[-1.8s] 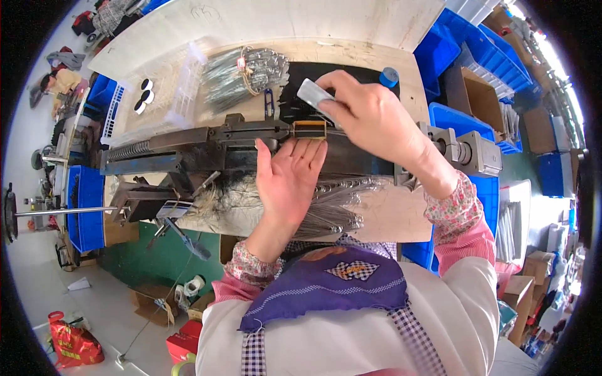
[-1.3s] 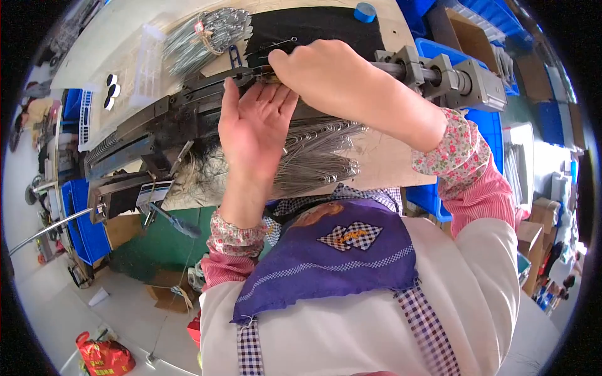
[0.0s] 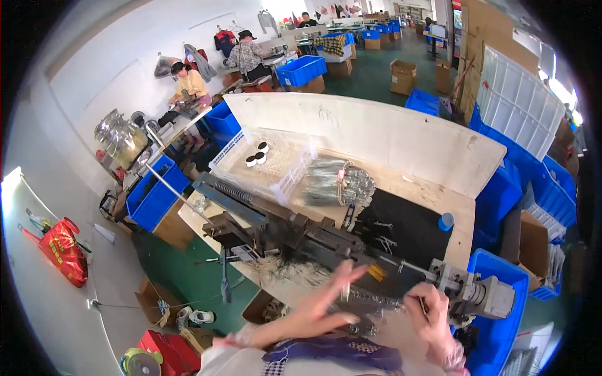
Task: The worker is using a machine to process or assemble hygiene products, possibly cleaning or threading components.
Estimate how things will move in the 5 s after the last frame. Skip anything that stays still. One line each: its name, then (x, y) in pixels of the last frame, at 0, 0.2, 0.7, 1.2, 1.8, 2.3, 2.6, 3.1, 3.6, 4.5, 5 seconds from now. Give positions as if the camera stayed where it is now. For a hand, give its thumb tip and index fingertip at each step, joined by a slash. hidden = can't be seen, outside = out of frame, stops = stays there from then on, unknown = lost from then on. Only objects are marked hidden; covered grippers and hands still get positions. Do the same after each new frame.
flat metal comb: (422, 305) (410, 290) (382, 260) (382, 258) (381, 255) (369, 250) hidden hidden hidden hidden hidden
white-wrapped clamp lever: (345, 287) (345, 287) (341, 259) (305, 260) (305, 260) (321, 261) (336, 277) (336, 277) (348, 275) (336, 278) (336, 278)
blue-handled feeder lever: (225, 285) (225, 285) (225, 285) (225, 285) (225, 285) (225, 285) (225, 285) (225, 285) (225, 285) (225, 285) (233, 270)
looped metal wire: hidden hidden hidden (360, 317) (374, 250) (377, 254) (379, 256) (383, 260) stops
left hand: (342, 306)/(349, 275) (351, 318)/(355, 318) (350, 275)/(350, 285) (352, 312)/(342, 316) (356, 254)/(361, 252) (328, 258)/(341, 272) (350, 286)/(348, 279) (356, 285)/(356, 277) (366, 285)/(367, 276) (209, 289)/(217, 288) (254, 278)/(244, 273)
right hand: (406, 301)/(410, 296) (399, 288)/(397, 280) (392, 264)/(389, 256) (395, 247)/(394, 244) (377, 259)/(380, 254) (365, 254)/(368, 249) (382, 256)/(381, 245) outside (386, 329)/(390, 347) (365, 341)/(373, 324) (387, 270)/(393, 266)

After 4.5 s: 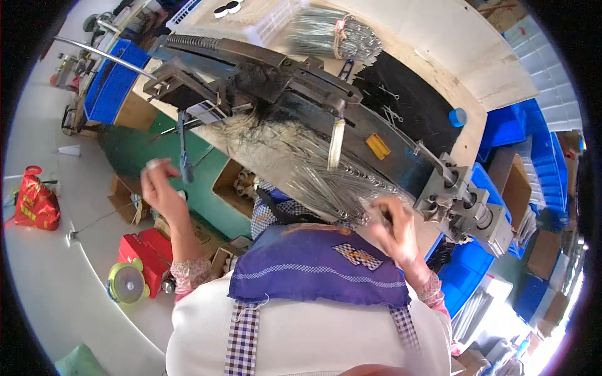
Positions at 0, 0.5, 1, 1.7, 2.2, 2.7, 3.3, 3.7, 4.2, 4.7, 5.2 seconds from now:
flat metal comb: hidden hidden hidden hidden hidden (397, 229) (400, 149) (396, 97) (361, 123) (376, 115) (370, 118)
small yellow bristle holder: (378, 146) (380, 143) (381, 147) (384, 169) (386, 185) (397, 239) (378, 113) (384, 118) (378, 111) (378, 115) (377, 109)
blue-handled feeder lever: (185, 164) (193, 134) (202, 159) stops
left hand: (166, 166)/(176, 163) (221, 141)/(209, 137) (243, 118)/(255, 125) (398, 145)/(401, 158) (391, 146)/(390, 153) (386, 126)/(389, 139) (375, 122)/(380, 135) (369, 112)/(381, 133) (339, 97)/(390, 116) (336, 102)/(381, 118) (335, 101)/(379, 120)
right hand: (364, 231)/(373, 209) (387, 145)/(394, 142) (386, 158)/(390, 150) (383, 151)/(387, 148) (385, 183)/(395, 178) (401, 230)/(409, 224) (390, 114)/(385, 105) (389, 111)/(382, 106) (391, 134)/(383, 113) (395, 123)/(392, 118) (399, 127)/(394, 121)

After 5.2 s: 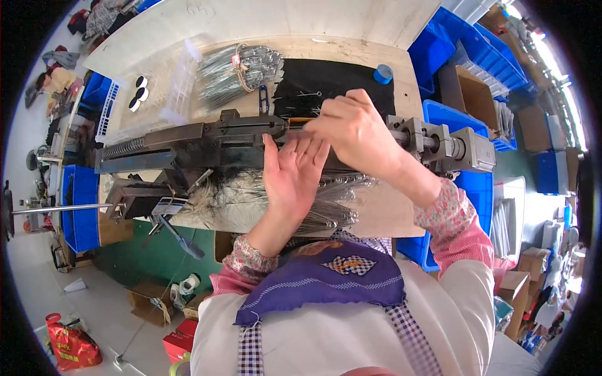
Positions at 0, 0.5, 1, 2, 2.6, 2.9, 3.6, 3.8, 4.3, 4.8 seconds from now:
flat metal comb: (300, 134) (305, 125) (301, 119) hidden (336, 198) (413, 175) (344, 143) (330, 152) (322, 140) (313, 126)
small yellow bristle holder: (299, 124) (303, 128) (304, 131) (323, 158) stops
white-wrapped clamp lever: (289, 178) (289, 178) (289, 178) (289, 178) (289, 178) (289, 178) (295, 170) (228, 168) (282, 174) (282, 174)
blue-handled feeder lever: (187, 244) (187, 244) (187, 244) (187, 244) (165, 254) (178, 252) stops
looped metal wire: hidden hidden hidden hidden hidden hidden hidden hidden (345, 162) (294, 124)
left hand: (262, 138)/(310, 129) (257, 138)/(306, 124) (257, 139)/(305, 126) (307, 178)/(321, 166) (177, 260)/(151, 268) (310, 205)/(295, 165) (310, 172)/(320, 181) (203, 178)/(211, 172) (337, 172)/(333, 177) (282, 131)/(282, 129)
right hand: (329, 126)/(321, 124) (326, 123)/(321, 120) (326, 120)/(323, 116) (331, 194)/(329, 192) (334, 202)/(332, 193) (390, 172)/(395, 167) (351, 141)/(344, 132) (348, 150)/(340, 143) (346, 124)/(347, 114) (308, 132)/(307, 121)

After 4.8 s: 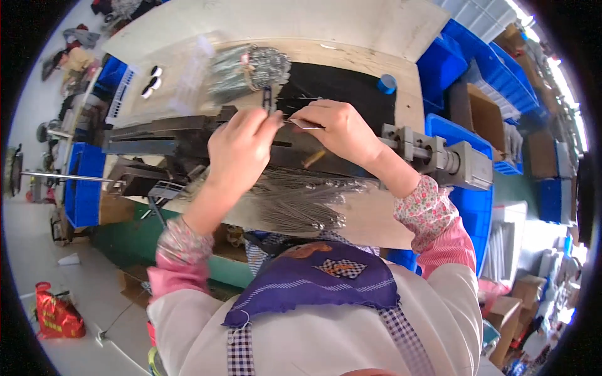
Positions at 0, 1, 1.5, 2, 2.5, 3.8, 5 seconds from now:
flat metal comb: (306, 124) (329, 152) (337, 162) hidden hidden (304, 122) (300, 117)
small yellow bristle holder: (314, 158) (314, 158) (328, 163) (339, 167) (366, 159) (298, 128) (299, 124)
looped metal wire: (287, 121) (311, 128) (311, 128) (311, 128) (311, 128) hidden hidden
left hand: (273, 126)/(274, 125) (194, 181)/(212, 186) (200, 179)/(210, 181) (327, 131)/(332, 146) (303, 128)/(314, 140) (256, 132)/(300, 124) (255, 129)/(298, 121)
right hand: (300, 129)/(300, 119) (314, 163)/(314, 153) (342, 167)/(342, 157) (346, 167)/(347, 162) (371, 154)/(369, 147) (317, 118)/(312, 115) (312, 119)/(307, 115)

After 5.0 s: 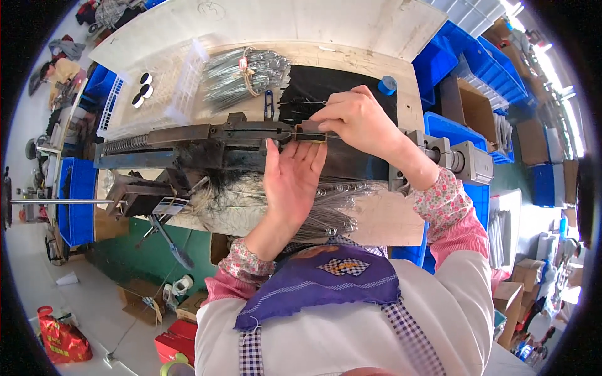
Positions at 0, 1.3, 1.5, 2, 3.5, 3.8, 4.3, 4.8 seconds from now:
flat metal comb: (311, 126) (303, 124) (310, 127) (310, 113) hidden hidden (391, 183) (356, 150)
small yellow bristle holder: (309, 133) (307, 133) (309, 134) (309, 134) (324, 181) stops
blue-handled feeder lever: (176, 251) (176, 251) (176, 251) (176, 251) (176, 251) (162, 243) (177, 253) (177, 253)
left hand: (266, 139)/(310, 130) (265, 143)/(306, 129) (268, 141)/(306, 128) (268, 139)/(307, 129) (186, 250)/(153, 251) (176, 256)/(149, 253) (231, 226)/(208, 204) (288, 195)/(294, 199)
right hand: (324, 127)/(318, 123) (319, 123)/(312, 119) (322, 124)/(318, 118) (325, 116)/(324, 111) (323, 203)/(327, 198) (329, 206)/(332, 197) (370, 178)/(381, 169) (364, 149)/(355, 138)

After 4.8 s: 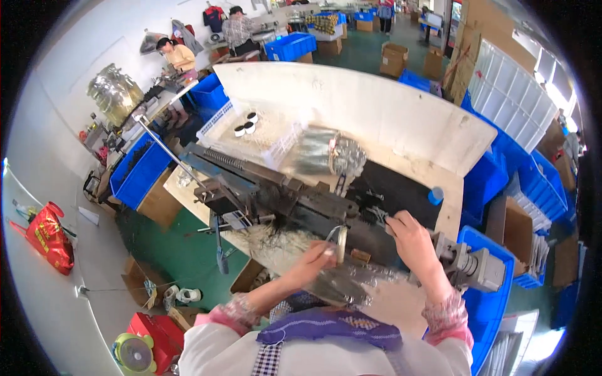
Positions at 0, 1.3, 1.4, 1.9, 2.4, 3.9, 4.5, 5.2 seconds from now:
flat metal comb: (389, 229) hidden hidden hidden hidden hidden (351, 210) hidden
white-wrapped clamp lever: (341, 244) (343, 225) (342, 223) (342, 225) (300, 215) (300, 215) (298, 216) (335, 240)
left hand: (328, 249)/(331, 254) (351, 247)/(358, 260) (350, 248)/(358, 260) (350, 248)/(356, 259) (278, 256)/(285, 270) (310, 227)/(317, 241) (295, 198)/(307, 217) (216, 248)/(201, 240)
right hand: (396, 231)/(391, 220) (399, 236)/(390, 225) (399, 236)/(389, 224) (394, 229)/(388, 219) (390, 230)/(388, 228) (359, 210)/(357, 209) (356, 211)/(353, 206) (369, 251)/(369, 245)

